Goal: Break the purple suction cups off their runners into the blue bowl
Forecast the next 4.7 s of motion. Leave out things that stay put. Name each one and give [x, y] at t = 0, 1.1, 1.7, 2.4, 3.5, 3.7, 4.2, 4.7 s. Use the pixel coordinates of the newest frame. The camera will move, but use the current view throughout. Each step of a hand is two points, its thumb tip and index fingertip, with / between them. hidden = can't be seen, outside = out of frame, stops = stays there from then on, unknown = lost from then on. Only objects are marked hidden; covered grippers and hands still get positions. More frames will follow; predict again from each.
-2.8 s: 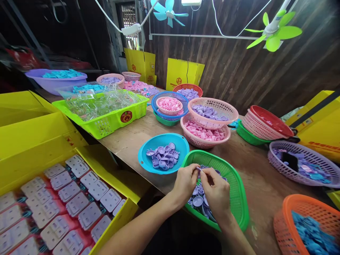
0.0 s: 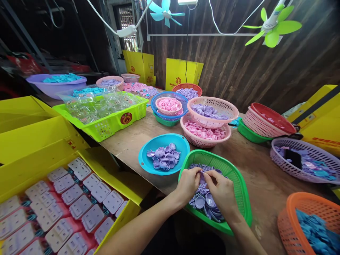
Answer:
left hand: [200, 173]/[205, 170] [198, 173]/[204, 172] [200, 175]/[201, 175] [198, 186]/[200, 185] [202, 172]/[204, 172] [205, 174]/[209, 173] [206, 179]/[208, 178] [207, 181]/[210, 183]
right hand: [206, 174]/[204, 177] [205, 174]/[203, 177] [201, 172]/[201, 178] [198, 177]/[195, 179] [210, 171]/[206, 169] [211, 172]/[208, 170] [210, 174]/[207, 173] [209, 173]/[206, 174]

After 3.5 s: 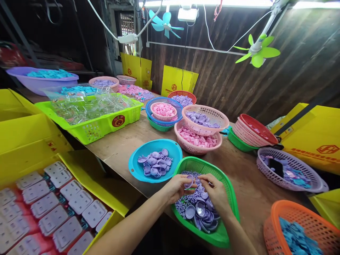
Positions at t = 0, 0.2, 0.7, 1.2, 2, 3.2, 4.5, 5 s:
purple plastic suction cup: [189, 183] [192, 185] [193, 187] [194, 188] [185, 178] [189, 184] [192, 182] [182, 173]
left hand: [194, 181]/[196, 180] [197, 183]/[200, 182] [197, 188]/[200, 187] [199, 190]/[201, 192] [190, 176]/[193, 177] [193, 181]/[194, 185] [190, 182]/[196, 180] [179, 171]/[184, 168]
right hand: [202, 180]/[198, 178] [203, 181]/[200, 178] [202, 182]/[198, 182] [201, 182]/[198, 182] [200, 179]/[196, 178] [197, 182]/[193, 179] [196, 182]/[194, 188] [191, 179]/[186, 180]

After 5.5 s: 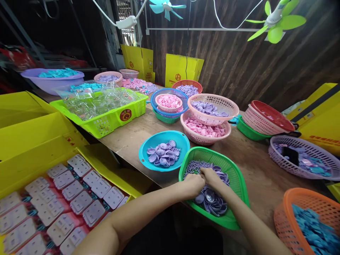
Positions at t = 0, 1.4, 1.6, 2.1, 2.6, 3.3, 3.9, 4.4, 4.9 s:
purple plastic suction cup: hidden [203, 172] [200, 169] [197, 167] [199, 171] [199, 170] [198, 171] [198, 172] hidden
left hand: [208, 190]/[205, 191] [208, 172]/[209, 174] [204, 167]/[204, 169] [198, 164]/[200, 165] [202, 172]/[205, 173] [198, 171]/[202, 170] [198, 172]/[200, 171] [197, 173]/[197, 176] [188, 166]/[190, 160]
right hand: [202, 176]/[201, 178] [209, 171]/[209, 175] [210, 172]/[207, 171] [200, 179]/[197, 179] [208, 170]/[206, 171] [203, 172]/[200, 173] [203, 173]/[200, 175] [201, 174]/[200, 181] [200, 183]/[198, 184]

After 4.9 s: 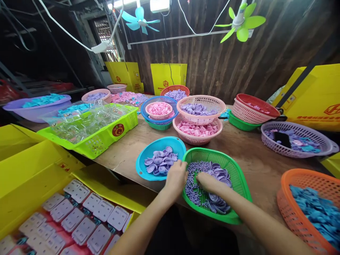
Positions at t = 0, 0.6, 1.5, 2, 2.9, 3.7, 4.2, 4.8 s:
purple plastic suction cup: hidden hidden [211, 185] [205, 176] [200, 175] hidden hidden hidden
left hand: [185, 171]/[186, 164] [214, 192]/[215, 187] [209, 183]/[212, 183] [202, 175]/[206, 172] [199, 179]/[199, 173] [204, 187]/[202, 188] [214, 187]/[216, 188] [214, 182]/[214, 182]
right hand: [201, 185]/[199, 186] [216, 168]/[213, 169] [217, 176]/[216, 176] [211, 177]/[208, 177] [203, 177]/[201, 183] [204, 178]/[202, 181] [219, 174]/[213, 169] [220, 170]/[216, 166]

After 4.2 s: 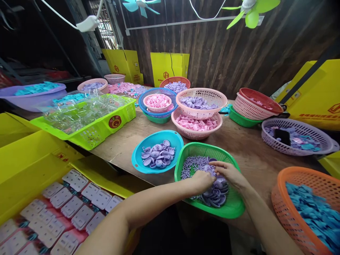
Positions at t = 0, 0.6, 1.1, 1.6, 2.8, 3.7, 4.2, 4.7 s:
purple plastic suction cup: hidden [206, 176] [194, 170] [191, 168] [163, 145] hidden hidden hidden
purple plastic suction cup: hidden hidden hidden hidden hidden hidden [205, 173] [209, 180]
left hand: [209, 182]/[211, 182] [209, 177]/[209, 177] [196, 168]/[199, 171] [191, 167]/[197, 165] [166, 152]/[165, 144] unknown
right hand: [215, 169]/[209, 164] [216, 165]/[213, 162] [202, 167]/[198, 166] [196, 167]/[195, 170] [192, 170]/[191, 169] [212, 170]/[211, 171] [208, 167]/[206, 168] [213, 173]/[210, 174]

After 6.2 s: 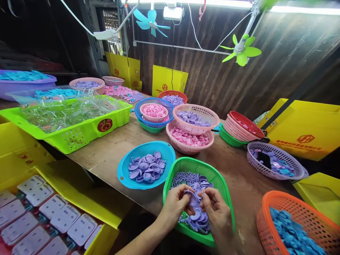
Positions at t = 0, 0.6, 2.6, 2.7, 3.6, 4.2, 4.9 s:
purple plastic suction cup: hidden hidden [209, 202] [208, 202] [188, 195] [195, 194] [186, 192]
left hand: [194, 194]/[196, 191] [187, 195]/[192, 190] [201, 212]/[202, 216] unknown
right hand: [203, 195]/[202, 192] [188, 197]/[188, 200] [216, 199]/[213, 196] [215, 199]/[212, 197] [202, 194]/[199, 190] [199, 196]/[197, 195] [189, 191]/[186, 193]

